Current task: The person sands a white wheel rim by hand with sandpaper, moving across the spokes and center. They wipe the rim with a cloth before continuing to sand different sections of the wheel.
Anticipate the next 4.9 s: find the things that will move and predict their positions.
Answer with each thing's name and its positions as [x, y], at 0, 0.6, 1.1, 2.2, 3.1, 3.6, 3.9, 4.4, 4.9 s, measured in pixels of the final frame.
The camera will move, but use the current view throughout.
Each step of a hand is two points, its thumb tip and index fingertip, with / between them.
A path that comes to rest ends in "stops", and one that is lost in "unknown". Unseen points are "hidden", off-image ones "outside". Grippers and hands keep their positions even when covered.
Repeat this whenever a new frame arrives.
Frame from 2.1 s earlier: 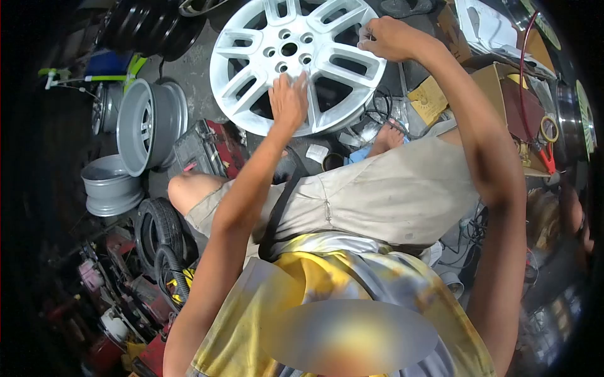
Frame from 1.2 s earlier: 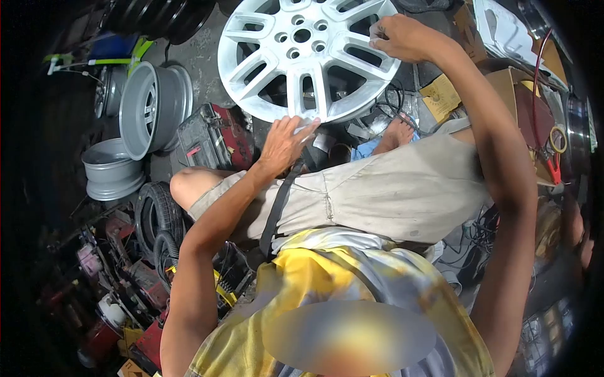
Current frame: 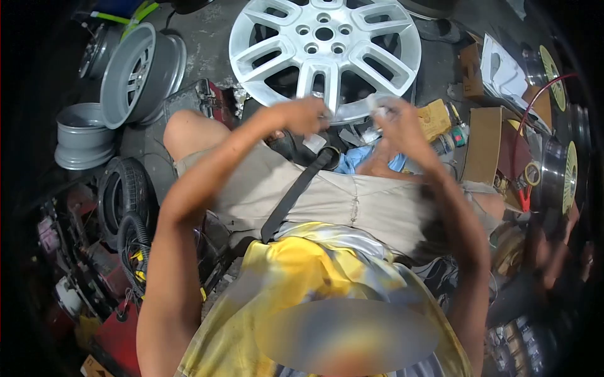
piece of sandpaper: [379, 106] [335, 125] [313, 116] [328, 94] [345, 107] [345, 105] [350, 106] [383, 97] [389, 100]
left hand: [328, 129]/[324, 124] [289, 4]/[290, 10] [291, 12]/[291, 16] [295, 13]/[292, 18] [304, 17]/[301, 20] [307, 19]/[302, 21] [302, 19]/[299, 20] [300, 21]/[295, 24] [303, 23]/[298, 26]
right hand: [373, 114]/[376, 103] [331, 124]/[334, 114] [319, 129]/[309, 118] [316, 112]/[321, 110] [338, 110]/[345, 113] [342, 114]/[345, 116] [355, 108]/[360, 111] [382, 104]/[388, 104] [396, 111]/[396, 97]

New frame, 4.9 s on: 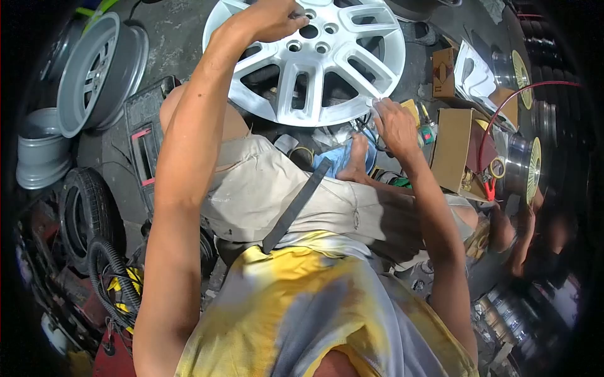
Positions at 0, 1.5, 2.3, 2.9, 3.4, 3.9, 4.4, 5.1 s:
white wheel rim: [309, 35] [302, 35] [304, 35] [311, 33] [310, 33] [309, 32] [284, 33] [288, 36]
piece of sandpaper: [375, 106] [372, 100] [364, 101] [329, 94] [386, 55] [375, 53] [312, 119] [306, 116]
left hand: [302, 20]/[293, 22] [293, 22]/[286, 24] [298, 23]/[291, 25] [296, 23]/[290, 21] [223, 42]/[207, 42] [218, 57]/[210, 70] outside outside
right hand: [381, 116]/[382, 103] [383, 107]/[372, 99] [357, 110]/[366, 114] [322, 101]/[325, 105] [380, 53]/[383, 53] [368, 48]/[371, 61] [310, 126]/[308, 115] [305, 128]/[304, 114]

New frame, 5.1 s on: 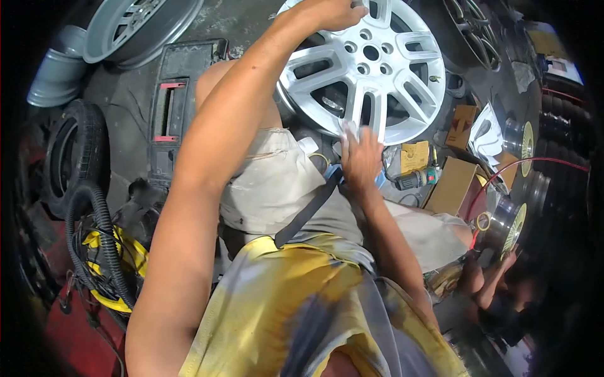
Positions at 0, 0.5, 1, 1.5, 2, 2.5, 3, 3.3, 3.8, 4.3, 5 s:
piece of sandpaper: [349, 129] [347, 127] [358, 137] [357, 91] [352, 91] [351, 109] [346, 85] [372, 135] [372, 137] [364, 137] [362, 139]
left hand: [363, 8]/[352, 6] [366, 9]/[352, 8] [355, 14]/[347, 13] [356, 18]/[343, 12] [351, 20]/[341, 19] [347, 17]/[339, 17] [355, 27]/[346, 26] [356, 25]/[347, 23] [360, 31]/[347, 28] [364, 37]/[351, 35] [364, 34]/[352, 32]
right hand: [345, 140]/[348, 127] [346, 146]/[346, 120] [358, 156]/[352, 133] [366, 105]/[358, 92] [360, 108]/[352, 94] [357, 121]/[354, 114] [356, 100]/[355, 97] [368, 148]/[368, 140] [372, 142]/[378, 141] [353, 142]/[356, 139] [353, 146]/[358, 149]

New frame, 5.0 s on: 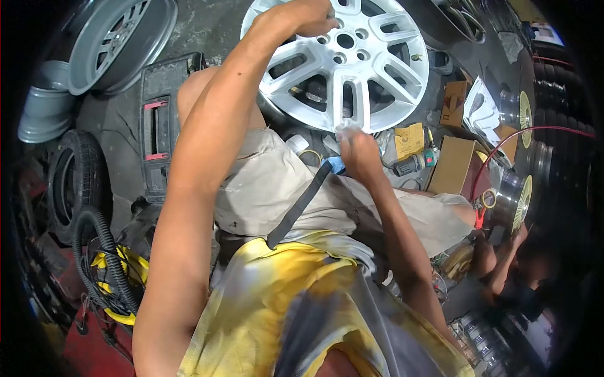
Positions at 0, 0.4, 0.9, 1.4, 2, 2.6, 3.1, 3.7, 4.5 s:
piece of sandpaper: [346, 129] [347, 106] [349, 86] [349, 89] [363, 128] [349, 124] [378, 131] [373, 100] [362, 85]
right hand: [337, 137]/[344, 140] [342, 108]/[344, 101] [343, 91]/[347, 91] [341, 94]/[346, 96] [364, 134]/[366, 132] [353, 130]/[357, 127] [370, 129]/[380, 124] [362, 100]/[371, 103] [354, 91]/[364, 90]

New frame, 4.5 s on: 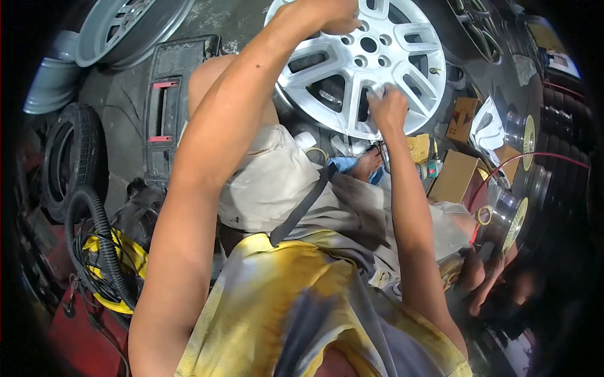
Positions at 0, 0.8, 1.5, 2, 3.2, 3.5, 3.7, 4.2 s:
piece of sandpaper: [379, 91] [389, 90] [387, 102] [389, 128] [386, 78] [384, 76] [366, 70] [368, 84]
right hand: [371, 97]/[381, 96] [379, 87]/[386, 91] [375, 107]/[386, 104] [381, 130]/[390, 129] [375, 78]/[389, 77] [369, 76]/[383, 79] [355, 73]/[372, 75] [365, 89]/[370, 77]

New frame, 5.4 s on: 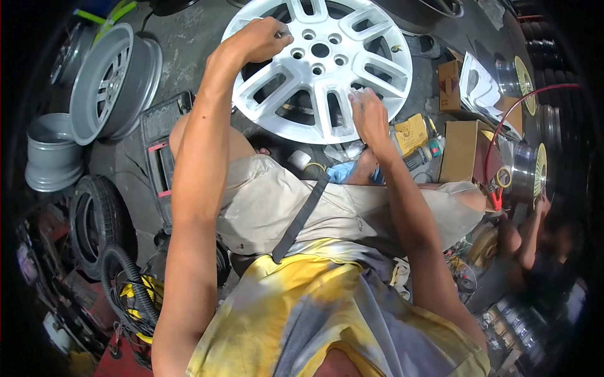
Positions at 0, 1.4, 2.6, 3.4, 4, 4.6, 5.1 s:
piece of sandpaper: [358, 94] [398, 105] [373, 101] [330, 133] [330, 127] [364, 120] [327, 136]
left hand: [290, 39]/[284, 36] [269, 55]/[262, 52] [262, 78]/[260, 48] [273, 89]/[270, 78] [274, 89]/[277, 78] [281, 59]/[275, 50] [293, 59]/[282, 54]
right hand: [352, 100]/[355, 93] [394, 102]/[392, 100] [368, 108]/[368, 99] [327, 148]/[327, 134] [324, 143]/[329, 136] [366, 130]/[363, 119] [325, 151]/[323, 136]

